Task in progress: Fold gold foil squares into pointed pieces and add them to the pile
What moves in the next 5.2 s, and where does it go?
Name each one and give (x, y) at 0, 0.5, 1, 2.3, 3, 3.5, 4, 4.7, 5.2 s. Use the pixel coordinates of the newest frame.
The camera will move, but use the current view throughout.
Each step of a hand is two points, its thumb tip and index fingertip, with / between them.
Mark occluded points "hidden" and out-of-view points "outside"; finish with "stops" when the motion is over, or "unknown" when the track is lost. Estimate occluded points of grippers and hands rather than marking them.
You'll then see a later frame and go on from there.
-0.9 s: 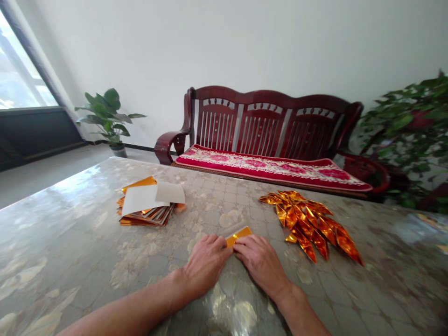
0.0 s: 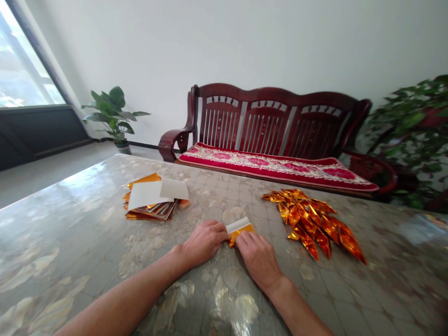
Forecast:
left hand: (225, 239)/(231, 243) (232, 243)/(227, 243) (228, 238)/(226, 241) (214, 232)/(225, 236) (213, 232)/(225, 236) (215, 235)/(225, 237) (215, 233)/(226, 233) (220, 238)/(231, 234) (221, 242)/(228, 239)
right hand: (241, 240)/(239, 246) (242, 238)/(240, 244) (236, 243)/(235, 241) (236, 234)/(237, 240) (236, 233)/(237, 238) stops

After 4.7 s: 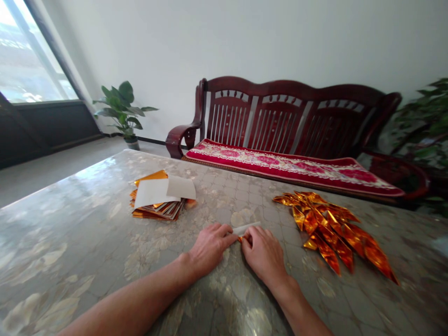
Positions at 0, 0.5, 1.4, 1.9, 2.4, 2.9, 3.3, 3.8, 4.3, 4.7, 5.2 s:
right hand: (247, 237)/(247, 241) (246, 238)/(247, 241) (244, 243)/(240, 236) (242, 238)/(244, 241) (245, 238)/(245, 242) (245, 240)/(245, 240) (246, 241)/(244, 246) (244, 248)/(238, 244) (247, 237)/(247, 245) stops

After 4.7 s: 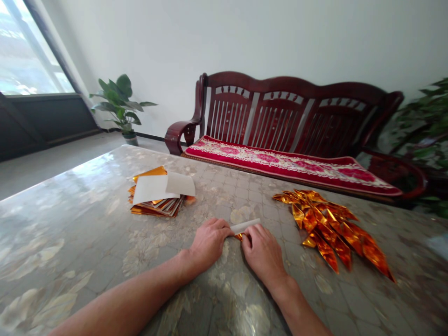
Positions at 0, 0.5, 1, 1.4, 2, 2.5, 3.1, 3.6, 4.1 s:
left hand: (224, 235)/(235, 237) (230, 244)/(234, 240) (229, 245)/(231, 243) (230, 244)/(230, 243) (230, 243)/(230, 243) (230, 242)/(230, 242) (237, 249)/(238, 246) stops

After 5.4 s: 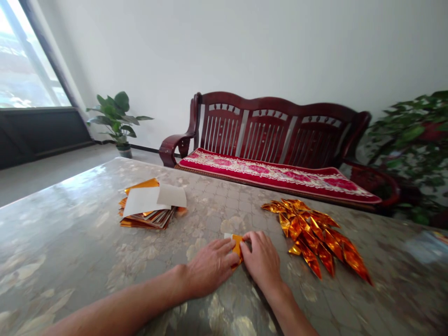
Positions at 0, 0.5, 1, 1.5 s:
left hand: (237, 266)/(240, 264) (238, 278)/(243, 269) stops

